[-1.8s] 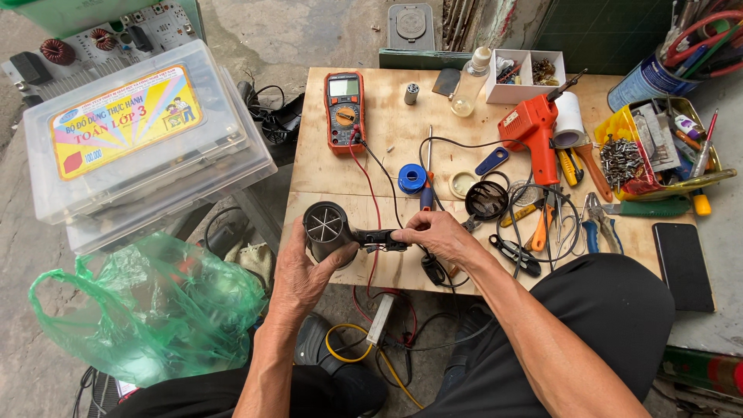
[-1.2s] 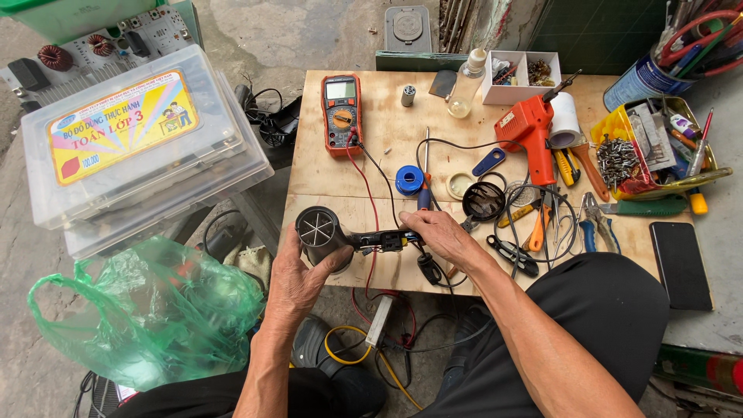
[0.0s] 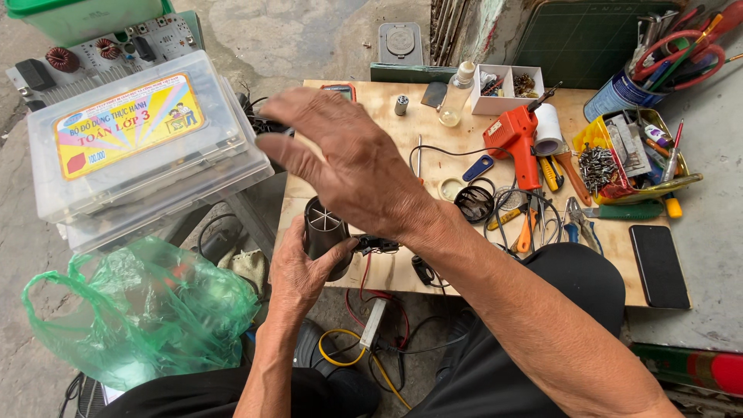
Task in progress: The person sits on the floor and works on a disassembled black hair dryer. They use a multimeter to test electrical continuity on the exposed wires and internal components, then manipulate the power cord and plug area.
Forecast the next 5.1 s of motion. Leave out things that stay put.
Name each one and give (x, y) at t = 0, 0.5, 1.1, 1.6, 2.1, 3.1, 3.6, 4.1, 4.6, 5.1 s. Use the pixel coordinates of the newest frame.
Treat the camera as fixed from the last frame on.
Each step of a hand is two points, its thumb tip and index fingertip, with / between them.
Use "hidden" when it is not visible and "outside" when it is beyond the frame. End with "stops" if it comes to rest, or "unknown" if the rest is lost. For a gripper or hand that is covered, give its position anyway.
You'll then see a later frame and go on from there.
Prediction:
black hair dryer with cord: (331, 238) (330, 244) (337, 240) (344, 215) (346, 191) (337, 206) stops
left hand: (353, 242)/(325, 217) (349, 229)/(324, 221) (368, 221)/(333, 209) (382, 186)/(342, 175) (386, 156)/(356, 162) (376, 163)/(353, 175) stops
right hand: (269, 151)/(262, 114) (288, 145)/(282, 102) (312, 107)/(298, 114) (367, 74)/(349, 97) (410, 60)/(385, 85) (377, 97)/(369, 126) (372, 101)/(368, 126) (368, 95)/(357, 123) (375, 83)/(356, 115) (376, 87)/(358, 120)

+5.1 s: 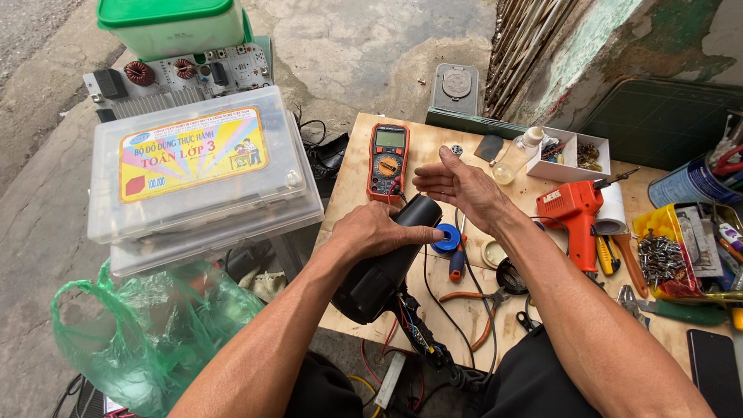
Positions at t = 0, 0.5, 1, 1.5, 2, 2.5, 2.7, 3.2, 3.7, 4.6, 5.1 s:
black hair dryer with cord: (382, 267) (380, 265) (379, 264) (379, 263) (376, 268) (377, 270) (373, 267) (360, 264) (365, 262) (369, 266) (368, 271)
left hand: (440, 230)/(402, 233) (438, 226)/(400, 230) (442, 224)/(405, 227) (435, 221)/(400, 223) (435, 230)/(397, 228) (438, 236)/(399, 235) (432, 232)/(399, 232) (405, 225)/(379, 236) (398, 230)/(380, 232) (411, 270)/(395, 232) (419, 276)/(403, 230)
right hand: (443, 146)/(416, 172) (441, 150)/(415, 175) (440, 156)/(418, 183) (435, 157)/(415, 182) (467, 125)/(437, 139) (476, 123)/(448, 141) (447, 140)/(421, 164) (444, 274)/(438, 280) (451, 301)/(436, 313) (427, 300)/(428, 310) (413, 299)/(420, 314)

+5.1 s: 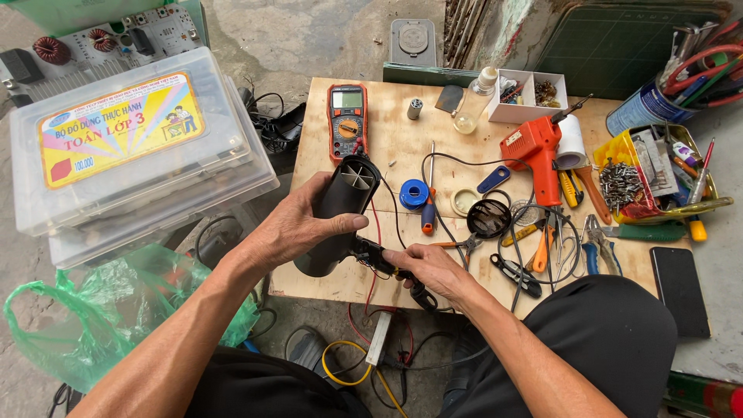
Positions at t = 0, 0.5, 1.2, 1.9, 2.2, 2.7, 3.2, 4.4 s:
black hair dryer with cord: (334, 229) (339, 229) (332, 229) (332, 230) (331, 231) (329, 232) (328, 232) (351, 234)
left hand: (379, 220)/(362, 181) (375, 225)/(358, 184) (354, 242)/(344, 192) (353, 240)/(343, 195) (353, 241)/(341, 198) (353, 246)/(342, 198) (354, 245)/(342, 200) (387, 241)/(369, 196)
right hand: (384, 252)/(395, 267) (381, 253)/(391, 265) (397, 254)/(393, 256) (397, 256)/(398, 259) (398, 256)/(403, 261) (399, 250)/(401, 263) (389, 246)/(396, 266) (380, 135)/(354, 123)

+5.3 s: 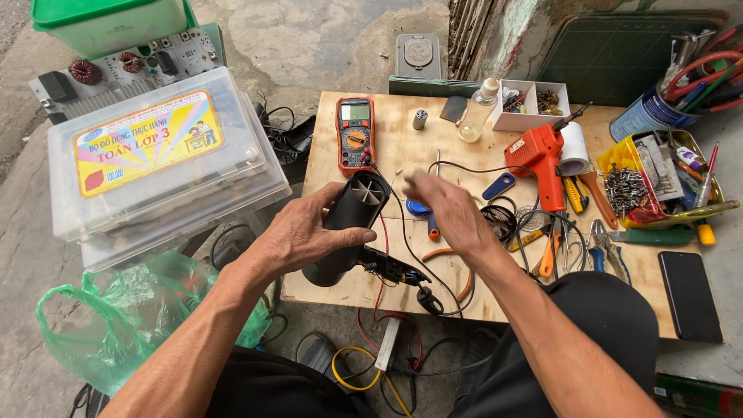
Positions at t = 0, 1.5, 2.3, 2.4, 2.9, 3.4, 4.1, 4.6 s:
black hair dryer with cord: (347, 236) (344, 238) (357, 236) (359, 236) (365, 233) (361, 231) stops
left hand: (374, 238)/(356, 197) (363, 253)/(349, 202) (375, 256)/(358, 206) (374, 257)/(360, 206) (384, 247)/(370, 198) stops
right hand: (417, 169)/(401, 179) (407, 252)/(400, 239) (407, 252)/(408, 240) (404, 254)/(405, 240) (398, 160)/(373, 138) (378, 166)/(358, 150) (377, 185)/(348, 169) (377, 178)/(349, 166)

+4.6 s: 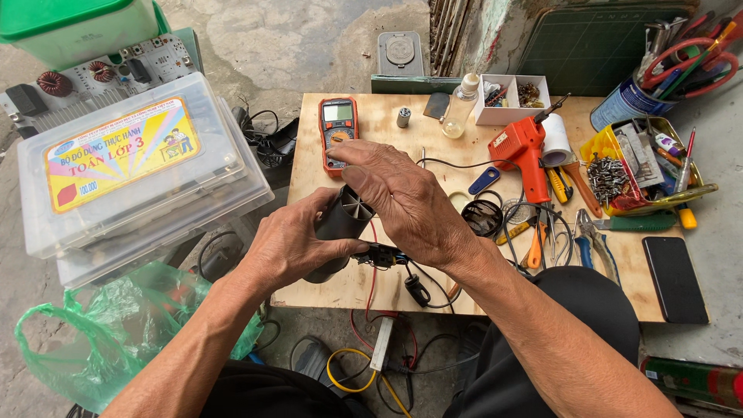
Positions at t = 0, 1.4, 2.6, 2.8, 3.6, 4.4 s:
black hair dryer with cord: (340, 236) (339, 237) (338, 237) (322, 240) (324, 259) (328, 260)
left hand: (366, 246)/(346, 200) (357, 252)/(338, 205) (350, 253)/(332, 205) (343, 233)/(316, 209) (330, 211)/(317, 230) (263, 268)/(260, 264)
right hand: (354, 179)/(327, 169) (391, 220)/(392, 229) (381, 254)/(384, 259) (378, 227)/(389, 231) (411, 231)/(419, 233) (494, 163)/(502, 130)

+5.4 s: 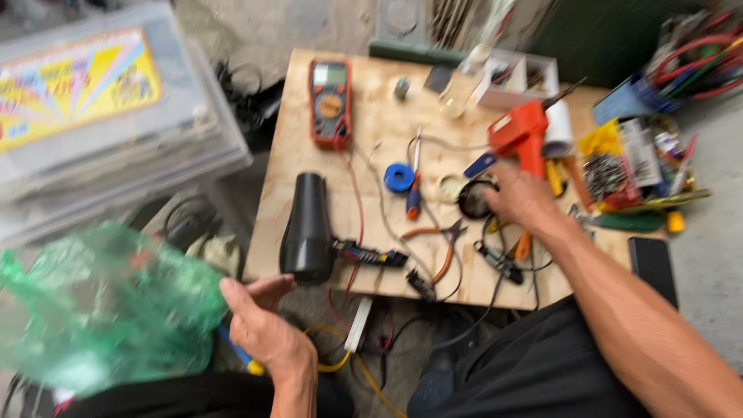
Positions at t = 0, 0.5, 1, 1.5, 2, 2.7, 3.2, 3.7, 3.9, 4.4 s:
left hand: (224, 286)/(280, 280) (366, 315)/(348, 322) (377, 308)/(358, 341) (350, 308)/(328, 311) (380, 284)/(378, 282) (387, 272)/(382, 275) (387, 269)/(384, 269) (382, 269)/(381, 264) (383, 278)/(380, 267) (383, 279)/(380, 268)
right hand: (483, 192)/(487, 173) (376, 358)/(374, 362) (365, 357)/(378, 358) (371, 364)/(390, 359) (408, 293)/(424, 275) (415, 299)/(416, 284) (417, 308)/(419, 275) (432, 311)/(446, 299) (426, 308)/(445, 296) (420, 305)/(417, 277)

